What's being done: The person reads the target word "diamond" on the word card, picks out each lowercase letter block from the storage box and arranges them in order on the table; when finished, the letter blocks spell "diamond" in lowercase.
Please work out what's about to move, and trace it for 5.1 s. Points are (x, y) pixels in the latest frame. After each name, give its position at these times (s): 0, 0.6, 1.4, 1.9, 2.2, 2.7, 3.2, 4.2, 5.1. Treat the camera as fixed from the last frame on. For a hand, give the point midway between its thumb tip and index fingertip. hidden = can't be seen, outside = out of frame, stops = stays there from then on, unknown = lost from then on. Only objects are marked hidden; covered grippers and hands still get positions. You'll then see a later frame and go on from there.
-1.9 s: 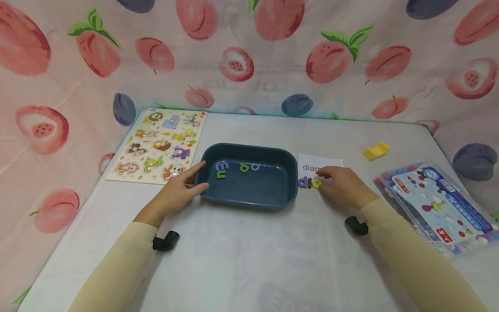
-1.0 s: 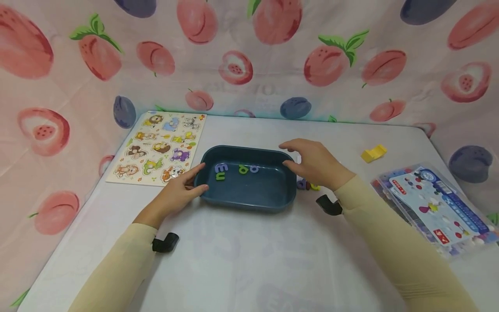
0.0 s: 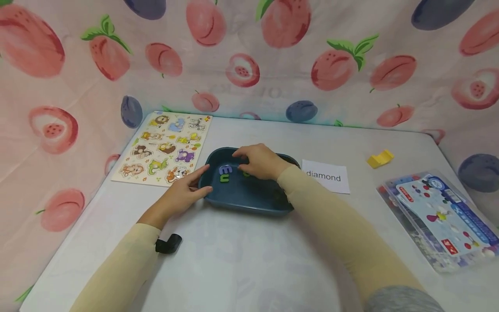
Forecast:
purple letter m block: (225, 169) (225, 169) (224, 169) (232, 174) (237, 178) (236, 178) (235, 177) (256, 158) (298, 162)
right hand: (236, 161) (232, 167) (231, 175) (239, 178) (242, 177) (240, 178) (240, 176) (260, 158) (303, 163)

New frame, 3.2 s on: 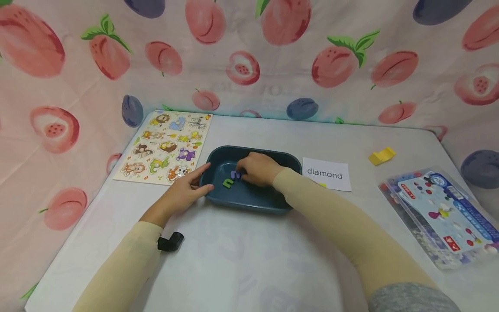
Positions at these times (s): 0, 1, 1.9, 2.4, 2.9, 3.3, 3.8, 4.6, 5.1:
purple letter m block: (236, 175) (257, 157) (299, 160) (319, 167) (333, 178) (335, 183) (334, 187) stops
right hand: (241, 174) (261, 156) (304, 161) (324, 169) (336, 180) (339, 184) (338, 188) stops

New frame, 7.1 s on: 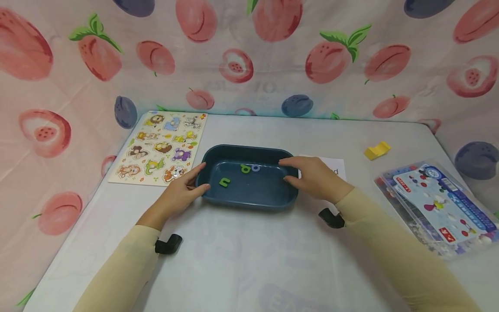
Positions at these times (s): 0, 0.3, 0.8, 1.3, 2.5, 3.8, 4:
purple letter o block: (256, 168) (256, 168) (256, 168) (255, 170) (258, 178) (255, 182) (255, 183)
right hand: (283, 171) (269, 174) (257, 177) (255, 176) (256, 179) stops

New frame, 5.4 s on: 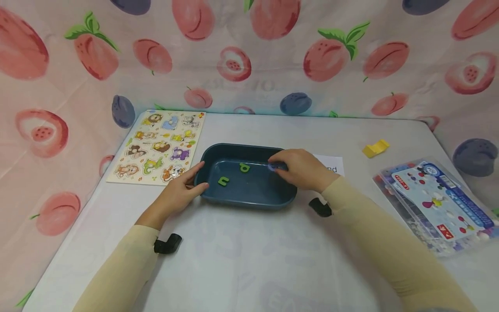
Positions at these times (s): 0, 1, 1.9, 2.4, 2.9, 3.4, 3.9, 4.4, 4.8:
purple letter o block: (273, 166) (323, 163) (342, 179) (342, 185) stops
right hand: (274, 167) (323, 164) (342, 179) (343, 185) (342, 185) (342, 185) (342, 184) (332, 173) (305, 168)

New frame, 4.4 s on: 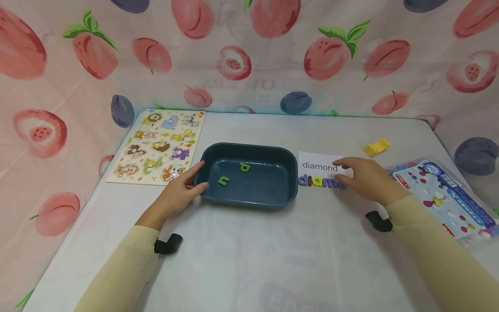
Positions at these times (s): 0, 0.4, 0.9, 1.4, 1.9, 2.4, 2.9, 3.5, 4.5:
green letter n block: (223, 180) (223, 180) (223, 180) (223, 180) (223, 180) (223, 180) (222, 181) (230, 184) (232, 185)
right hand: (333, 173) (306, 168) (268, 175) (244, 180) (231, 180) (227, 180) (226, 184) (229, 184) (233, 185)

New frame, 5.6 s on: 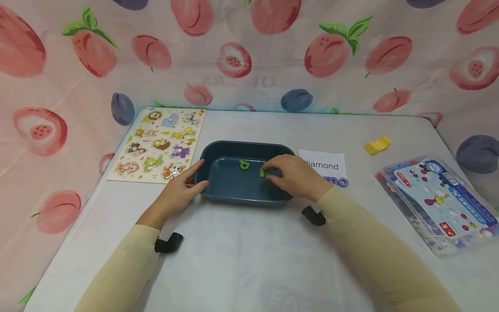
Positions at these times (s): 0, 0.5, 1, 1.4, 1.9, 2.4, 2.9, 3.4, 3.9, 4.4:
green letter n block: (264, 172) (296, 170) (328, 172) (344, 175) (354, 177) (354, 181) stops
right hand: (266, 174) (299, 171) (330, 173) (345, 176) (354, 178) (355, 181) stops

